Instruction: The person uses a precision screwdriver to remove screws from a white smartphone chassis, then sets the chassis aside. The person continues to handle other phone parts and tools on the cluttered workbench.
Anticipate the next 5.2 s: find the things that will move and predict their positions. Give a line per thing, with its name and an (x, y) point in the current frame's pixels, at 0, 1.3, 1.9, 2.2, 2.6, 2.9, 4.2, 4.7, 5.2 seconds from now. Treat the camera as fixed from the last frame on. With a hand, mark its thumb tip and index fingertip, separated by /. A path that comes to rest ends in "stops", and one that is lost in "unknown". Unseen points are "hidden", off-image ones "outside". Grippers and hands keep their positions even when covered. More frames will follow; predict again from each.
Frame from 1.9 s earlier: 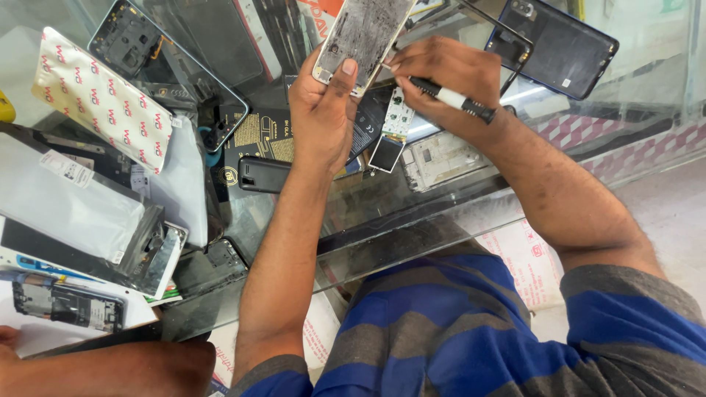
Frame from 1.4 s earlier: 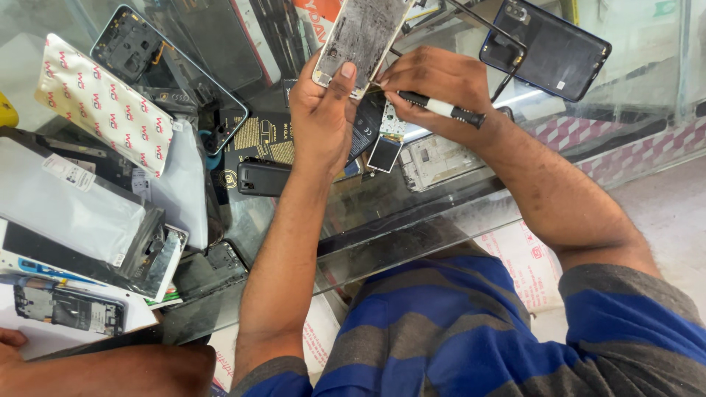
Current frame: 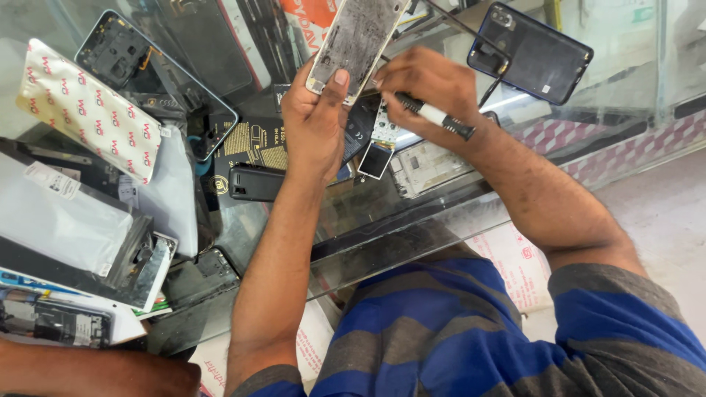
white smartphone chassis: (355, 44) (373, 47) (367, 51) (365, 49) (374, 52) (373, 52) (399, 30) (398, 32) (379, 46)
black and white precision screwdriver: (428, 111) (416, 120) (427, 109) (443, 94) (455, 87) (471, 73) (483, 27) (482, 66) (487, 62)
left hand: (342, 74)/(346, 52) (353, 83)/(351, 58) (351, 86)/(349, 60) (348, 85)/(347, 59) (356, 83)/(350, 58) (357, 82)/(350, 56) (374, 78)/(372, 54) (371, 79)/(368, 51) (362, 88)/(360, 67)
right hand: (382, 96)/(383, 89) (375, 105)/(373, 99) (380, 95)/(379, 91) (396, 78)/(392, 75) (423, 62)/(424, 56) (436, 50)/(430, 46) (446, 48)/(450, 51) (451, 52)/(443, 51) (444, 48)/(439, 42)

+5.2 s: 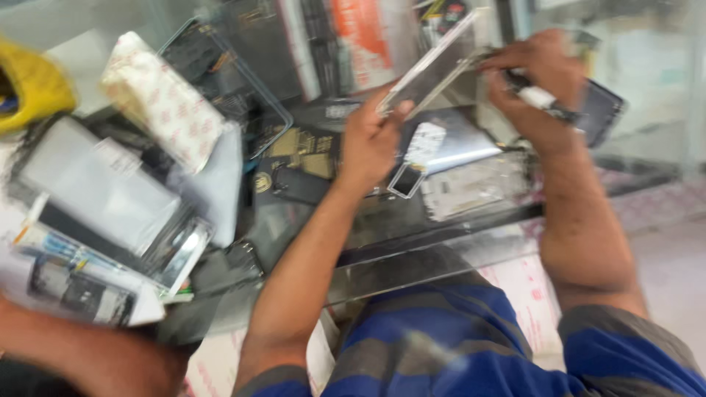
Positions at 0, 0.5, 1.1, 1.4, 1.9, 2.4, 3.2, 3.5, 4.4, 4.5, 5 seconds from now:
white smartphone chassis: (432, 66) (441, 72) (453, 78) (451, 80) (451, 80) (444, 80) (448, 81) (445, 83) stops
black and white precision screwdriver: (532, 95) (547, 92) (541, 82) (538, 84) (533, 91) (535, 84) (513, 109) (531, 92) (506, 108) (489, 124) (485, 125)
left hand: (410, 102)/(410, 83) (415, 105)/(413, 83) (424, 109)/(427, 86) (423, 110)/(427, 86) (425, 111)/(427, 88) (419, 111)/(423, 88) (424, 110)/(428, 84) (422, 112)/(428, 86) (417, 113)/(424, 86) stops
right hand: (493, 77)/(490, 71) (508, 70)/(511, 73) (502, 70)/(505, 67) (501, 73)/(502, 70) (489, 82)/(496, 80) (498, 73)/(500, 67) (488, 91)/(494, 87) (492, 73)/(494, 69) (466, 88)/(472, 91) (464, 111)/(472, 106) (447, 108)/(447, 104)

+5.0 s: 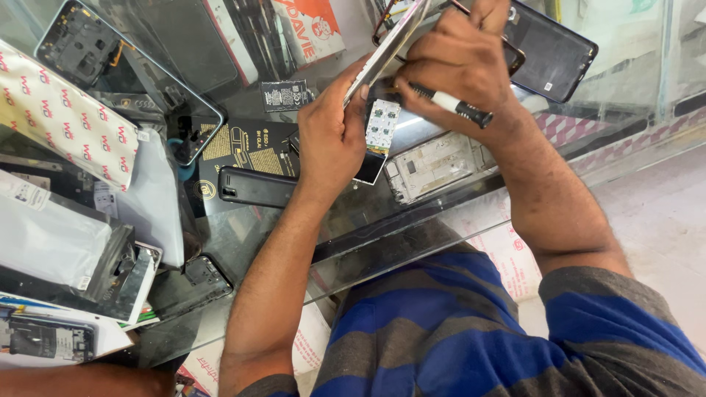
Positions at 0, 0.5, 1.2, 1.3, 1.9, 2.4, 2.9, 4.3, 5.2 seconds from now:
black and white precision screwdriver: (440, 98) (449, 88) (503, 73) (505, 71) (446, 116) (431, 125) (439, 115) (431, 112) (432, 105)
left hand: (362, 90)/(367, 57) (361, 91)/(364, 60) (361, 83)/(356, 60) (360, 83)/(357, 60) (363, 87)/(352, 40) (369, 84)/(362, 38) (373, 82)/(369, 39) (367, 86)/(361, 36) (373, 86)/(366, 35)
right hand: (396, 83)/(396, 78) (422, 79)/(412, 74) (459, 27)/(473, 38) (473, 25)/(467, 23) (395, 95)/(393, 65) (396, 95)/(384, 75) (400, 86)/(391, 58) (396, 77)/(381, 50) (405, 60)/(402, 30)

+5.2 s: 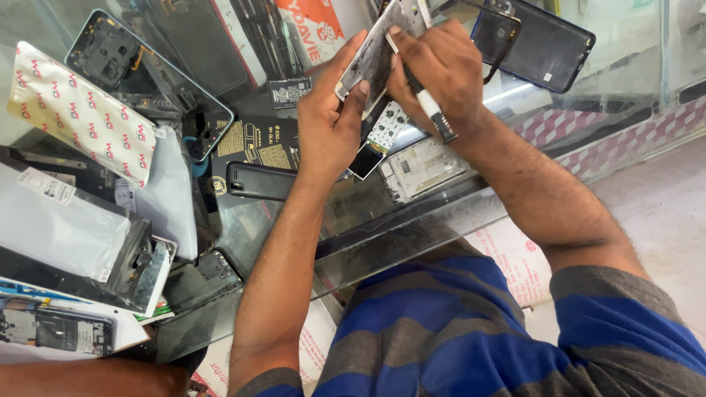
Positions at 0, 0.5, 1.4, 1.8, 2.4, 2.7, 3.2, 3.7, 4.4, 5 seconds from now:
white smartphone chassis: (383, 53) (384, 56) (385, 62) (386, 61) (359, 130) (393, 121) (418, 96) (446, 49) (445, 104) (434, 107)
black and white precision screwdriver: (424, 97) (438, 103) (473, 93) (490, 90) (487, 108) (472, 100) (501, 95) (567, 93) (484, 174) (484, 173)
left hand: (369, 81)/(361, 35) (371, 81)/(363, 39) (342, 65)/(364, 39) (329, 70)/(358, 42) (301, 62)/(326, 71) (321, 65)/(337, 68) (364, 75)/(375, 54) (378, 81)/(395, 58) (385, 54)/(362, 71) (281, 31)/(267, 50)
right hand: (397, 57)/(391, 27) (403, 69)/(392, 36) (445, 60)/outside (468, 47)/(464, 4) (461, 36)/(447, 30) (439, 30)/(442, 19) (478, 71)/(442, 43) (499, 62)/(495, 55) (454, 137)/(456, 129) (456, 131)/(469, 126)

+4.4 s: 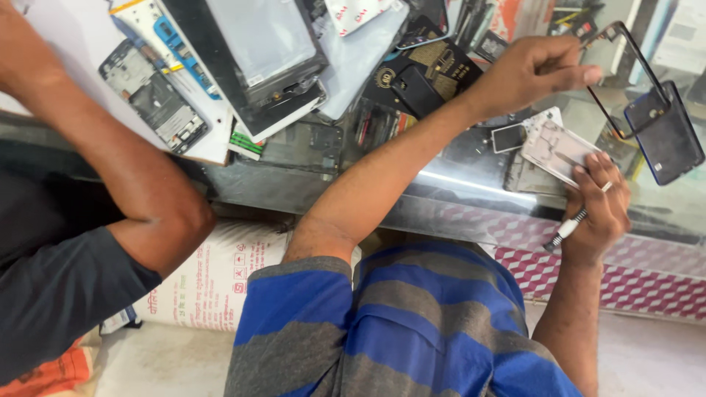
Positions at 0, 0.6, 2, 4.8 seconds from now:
black and white precision screwdriver: (572, 223) (579, 221) (644, 232) (634, 233)
left hand: (593, 79)/(548, 82) (522, 5)/(493, 11) outside/(479, 14) (560, 29)/(536, 37)
right hand: (567, 180)/(575, 175) (584, 175)/(592, 178) (677, 191)/(642, 191) (665, 195)/(625, 207)

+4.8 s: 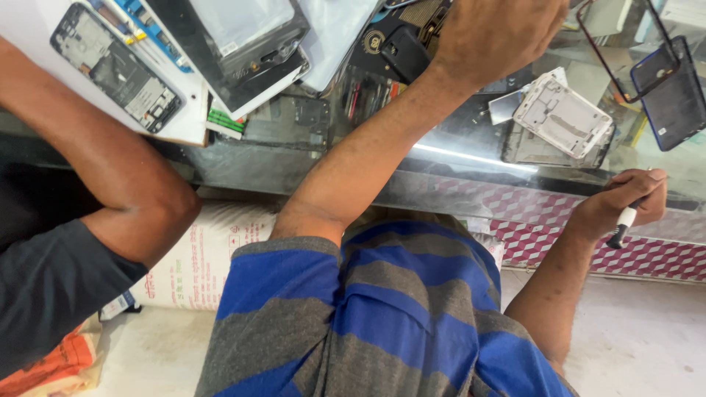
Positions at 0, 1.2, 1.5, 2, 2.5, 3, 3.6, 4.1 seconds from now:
black and white precision screwdriver: (628, 215) (625, 230) (626, 230) (626, 229) (625, 227) (627, 226) (626, 222) (595, 215)
left hand: outside/(540, 6) outside/(521, 13) outside/(503, 10) outside outside outside outside outside
right hand: (661, 176)/(619, 188) (662, 190)/(613, 170) (663, 186)/(612, 170) (660, 183)/(615, 171) (652, 179)/(621, 166) (655, 175)/(621, 165) (655, 171)/(620, 165) (630, 164)/(626, 157)

